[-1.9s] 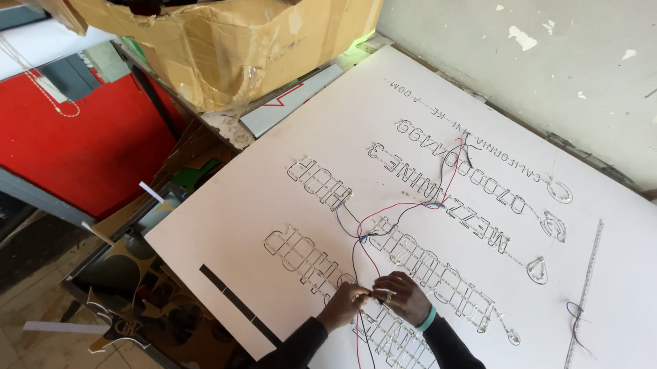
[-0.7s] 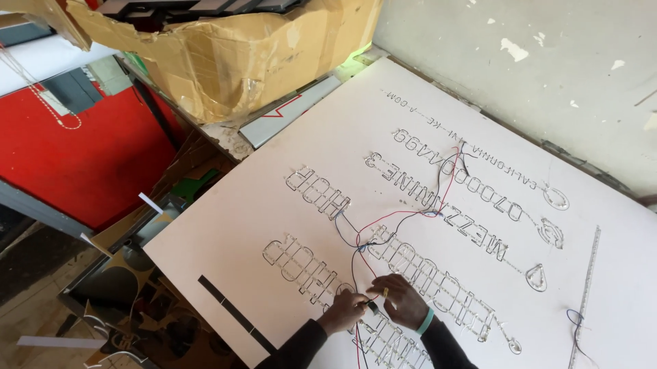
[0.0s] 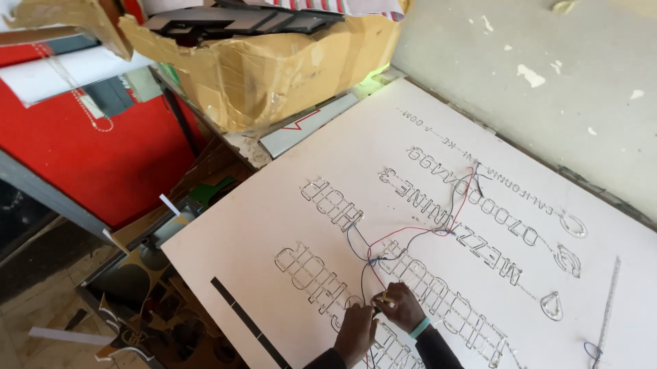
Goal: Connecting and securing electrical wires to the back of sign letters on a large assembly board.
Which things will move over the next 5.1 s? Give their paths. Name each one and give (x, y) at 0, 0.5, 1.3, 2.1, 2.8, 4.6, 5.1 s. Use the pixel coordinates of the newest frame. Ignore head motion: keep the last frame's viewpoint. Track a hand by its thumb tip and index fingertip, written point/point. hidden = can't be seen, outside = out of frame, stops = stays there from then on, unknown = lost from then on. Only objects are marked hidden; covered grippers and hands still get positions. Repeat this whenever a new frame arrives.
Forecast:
left hand: (377, 320)/(373, 318) (379, 315)/(381, 317) (382, 319)/(378, 307) (374, 317)/(375, 328) (378, 323)/(372, 329) (220, 282)/(225, 279) (215, 277)/(218, 276)
right hand: (371, 301)/(370, 300) (375, 305)/(372, 296) (373, 302)/(375, 300) (378, 321)/(378, 314) (377, 314)/(376, 309) unknown

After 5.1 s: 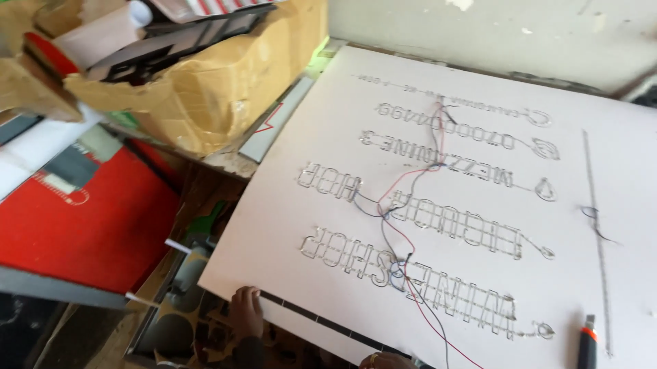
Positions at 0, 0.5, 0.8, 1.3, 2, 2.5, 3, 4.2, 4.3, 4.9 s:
short black tape piece: (271, 297) (273, 297) (344, 295) (433, 292) (391, 308) (446, 293) (403, 268) (392, 270) stops
red and black wires: (399, 249) (399, 249) (399, 249) (399, 249) (399, 249) (403, 268) (396, 271) (396, 264) stops
left hand: (257, 290)/(258, 289) (256, 294)/(259, 292) (338, 314)/(345, 308) (384, 359)/(381, 358) (387, 304)/(389, 308) (402, 274)/(401, 285) (398, 279)/(391, 279) (391, 279)/(395, 277) (392, 279)/(395, 278) (395, 277)/(392, 269)

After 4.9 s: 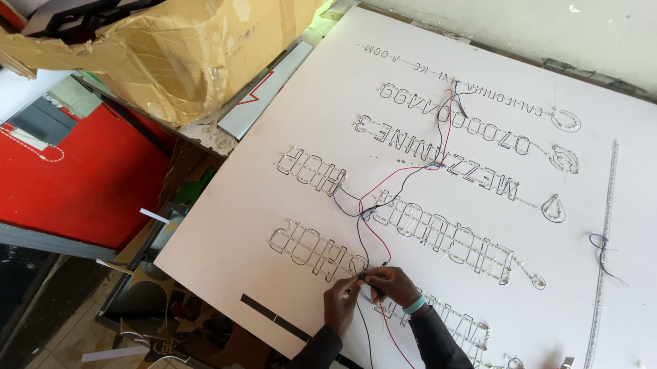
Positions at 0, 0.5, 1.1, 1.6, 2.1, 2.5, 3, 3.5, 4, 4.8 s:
left hand: (361, 283)/(361, 273) (358, 281)/(361, 271) (362, 285)/(365, 274) (367, 280)/(358, 266) (363, 279)/(369, 277) (364, 283)/(368, 288) (373, 282)/(368, 267) (372, 285)/(373, 280) (366, 281)/(366, 295) (373, 287)/(372, 275)
right hand: (364, 279)/(362, 277) (376, 270)/(377, 288) (355, 266)/(356, 267) (356, 260)/(359, 259) (363, 271)/(360, 264) (364, 287)/(362, 283) (365, 265)/(367, 260) (365, 271)/(364, 265) (373, 292)/(366, 288) (366, 271)/(370, 267)

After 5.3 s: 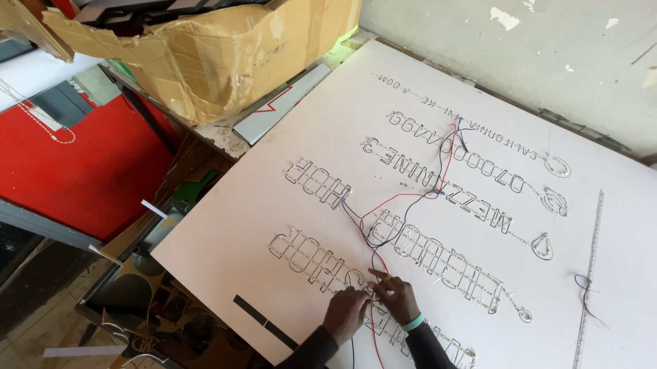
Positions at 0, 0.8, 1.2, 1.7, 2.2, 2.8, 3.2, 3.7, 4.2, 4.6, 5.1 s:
short black tape piece: (371, 296) (367, 297) (370, 297) (368, 304) (366, 296) (357, 300) (366, 295) stops
red and black wires: (374, 290) (372, 287) (373, 289) (372, 293) (370, 289) (364, 293) (374, 271) stops
left hand: (366, 302)/(369, 298) (367, 303)/(366, 291) (370, 303)/(372, 294) (364, 298)/(364, 310) (369, 303)/(364, 291) (362, 306)/(358, 292) (244, 302)/(243, 295) (238, 297)/(242, 290) (245, 294)/(246, 293) (242, 296)/(245, 294) (248, 309)/(252, 305)
right hand: (369, 284)/(373, 288) (367, 289)/(366, 289) (366, 291)/(368, 286) (362, 308)/(367, 299) (369, 297)/(368, 301) (365, 293)/(372, 300) (392, 309)/(391, 298) outside outside outside (290, 348)/(281, 359)

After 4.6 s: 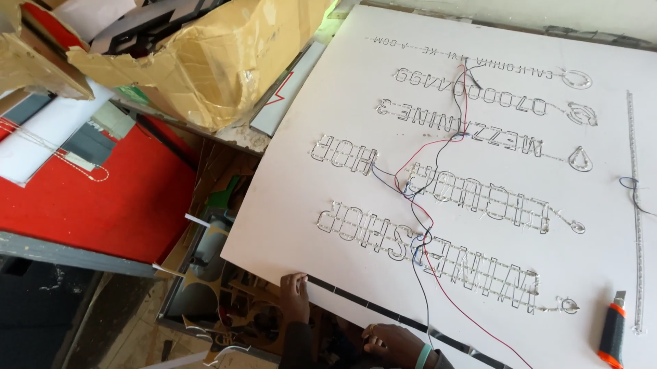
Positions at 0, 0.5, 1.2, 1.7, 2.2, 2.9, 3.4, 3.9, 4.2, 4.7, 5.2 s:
short black tape piece: (320, 284) (328, 286) (384, 281) (379, 286) (409, 228) (408, 179) (402, 169) (398, 183) stops
red and black wires: (423, 229) (423, 229) (423, 229) (423, 229) (423, 229) (423, 229) (398, 193) stops
left hand: (304, 276)/(306, 273) (316, 282)/(319, 278) (361, 286)/(362, 289) (377, 269)/(378, 270) (405, 213)/(409, 220) (391, 176)/(391, 175) (397, 183)/(388, 175) (391, 179)/(389, 180) (394, 180)/(390, 181) stops
right hand: (364, 348)/(364, 341) (363, 307)/(357, 319) (380, 284)/(372, 290) (380, 293)/(374, 277) (410, 223)/(409, 226) (409, 179)/(408, 181) (396, 162)/(395, 168) (392, 177)/(395, 177) (389, 182)/(385, 179) (392, 180)/(390, 180) (394, 181)/(393, 183)

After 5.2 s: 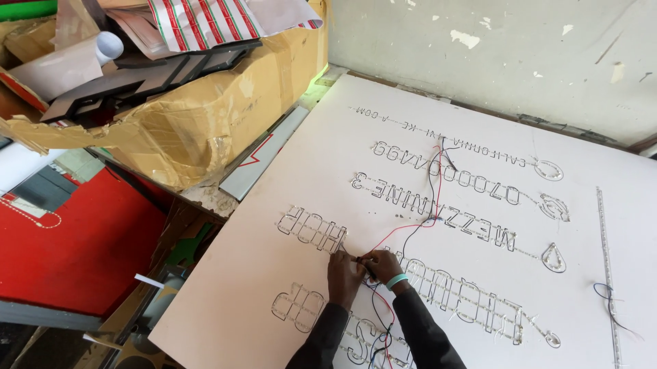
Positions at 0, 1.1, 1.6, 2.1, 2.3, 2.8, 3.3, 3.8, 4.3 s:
short black tape piece: (361, 261) (365, 265) (360, 251) (360, 249) (367, 262) (362, 260) (361, 243) (363, 258) (363, 250)
left hand: (360, 264)/(356, 261) (363, 262)/(361, 259) (362, 260)/(358, 256) (360, 259)/(361, 256) (362, 265)/(362, 261) (361, 262)/(363, 261) (361, 260)/(363, 248) (358, 258)/(360, 259) (362, 256)/(365, 254)
right hand: (363, 260)/(362, 261) (363, 266)/(359, 259) (357, 246)/(358, 246) (357, 246)/(360, 243) (365, 243)/(362, 243) (359, 264)/(359, 259) (360, 243)/(362, 244) (372, 254)/(361, 243) (363, 254)/(362, 249)

